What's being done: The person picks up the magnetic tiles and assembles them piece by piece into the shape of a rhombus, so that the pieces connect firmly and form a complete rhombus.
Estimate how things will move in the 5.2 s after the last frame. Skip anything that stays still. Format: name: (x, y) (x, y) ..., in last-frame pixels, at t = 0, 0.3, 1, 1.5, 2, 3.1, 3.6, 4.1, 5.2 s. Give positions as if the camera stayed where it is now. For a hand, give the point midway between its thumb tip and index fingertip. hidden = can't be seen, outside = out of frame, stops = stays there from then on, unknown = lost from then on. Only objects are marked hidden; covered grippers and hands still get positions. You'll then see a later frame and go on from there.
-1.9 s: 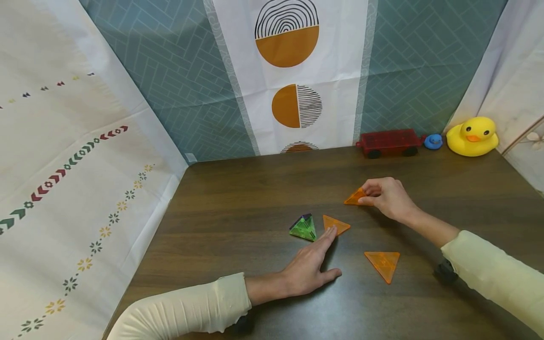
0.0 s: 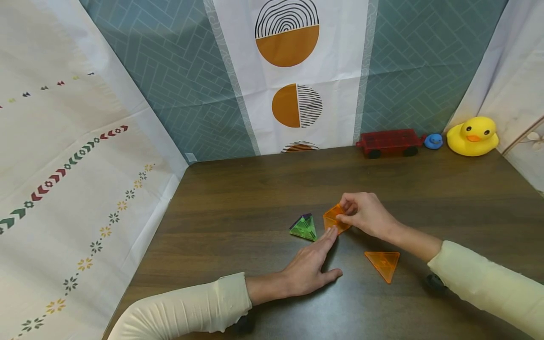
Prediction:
right hand: (338, 216) (337, 217) (334, 216) (333, 214) (336, 212) (366, 244) (375, 264) (374, 267) (368, 253)

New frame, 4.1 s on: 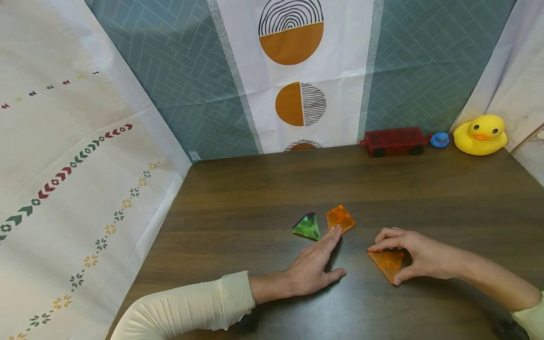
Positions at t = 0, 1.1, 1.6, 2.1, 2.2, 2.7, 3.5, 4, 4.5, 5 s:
orange triangular magnetic tile: (388, 263) (381, 258) (373, 254) (355, 242) (353, 238) (345, 228) (342, 229) stops
right hand: (378, 267) (372, 253) (368, 247) (358, 240) (356, 237) (348, 230) stops

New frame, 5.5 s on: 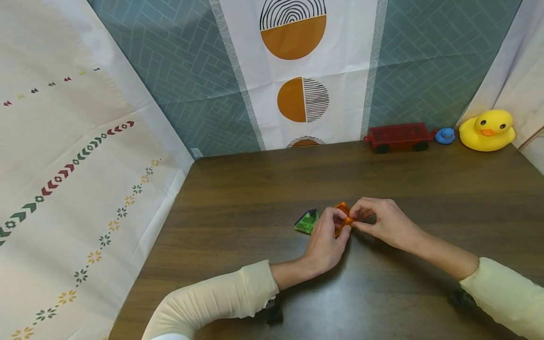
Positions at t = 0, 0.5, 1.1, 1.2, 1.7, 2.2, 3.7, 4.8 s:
left hand: (346, 222) (347, 222) (347, 222) (347, 222) (346, 222) (346, 220) (343, 222) (332, 220)
right hand: (350, 224) (353, 215) (339, 215) stops

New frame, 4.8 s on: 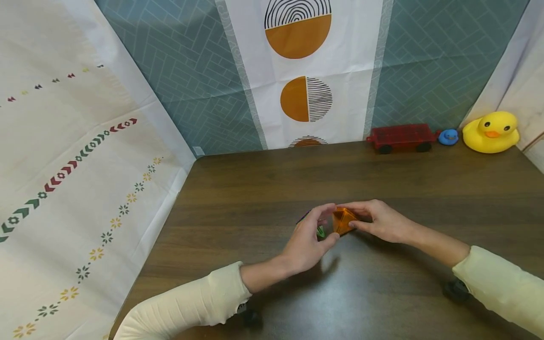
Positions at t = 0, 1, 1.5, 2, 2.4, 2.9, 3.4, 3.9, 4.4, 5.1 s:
left hand: (335, 220) (304, 210) (303, 216) (305, 221) (304, 222) (306, 223) (309, 223) (311, 223) stops

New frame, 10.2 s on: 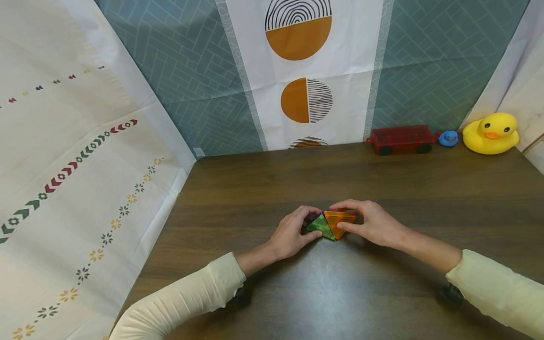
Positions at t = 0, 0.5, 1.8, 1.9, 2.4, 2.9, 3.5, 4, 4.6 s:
right hand: (332, 218) (328, 220) (326, 223) (326, 223) (329, 220) (342, 215) (342, 216) (346, 215) (348, 215)

